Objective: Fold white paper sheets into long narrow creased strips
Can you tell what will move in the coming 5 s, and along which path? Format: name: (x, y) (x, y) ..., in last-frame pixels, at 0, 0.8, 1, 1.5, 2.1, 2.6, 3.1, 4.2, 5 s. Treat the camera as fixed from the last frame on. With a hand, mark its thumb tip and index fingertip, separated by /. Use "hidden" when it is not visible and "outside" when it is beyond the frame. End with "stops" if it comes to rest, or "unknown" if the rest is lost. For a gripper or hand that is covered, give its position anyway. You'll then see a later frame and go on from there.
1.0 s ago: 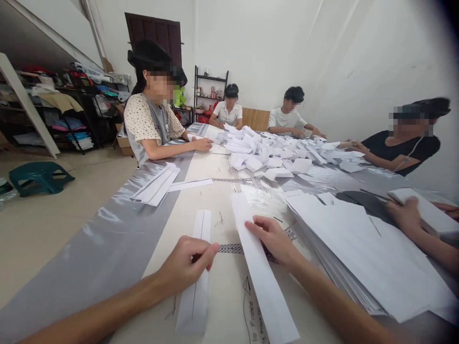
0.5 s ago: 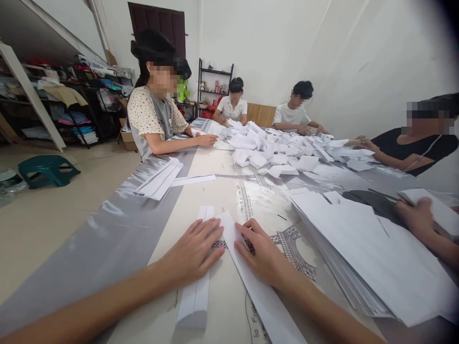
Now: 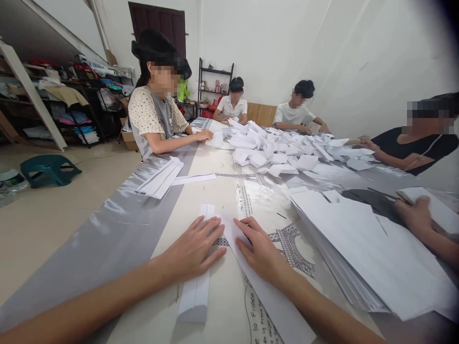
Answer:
white paper strip: (254, 270) (253, 268) (251, 265) (249, 263) (244, 251) (246, 253) (245, 256) (247, 258) (242, 255)
right hand: (241, 237)/(230, 225) (238, 243)/(230, 226) (240, 246)/(232, 224) (241, 241)/(230, 227) (244, 246)/(236, 238) (237, 259)/(229, 234) (240, 250)/(237, 232) (242, 251)/(229, 231) (228, 259)/(219, 234)

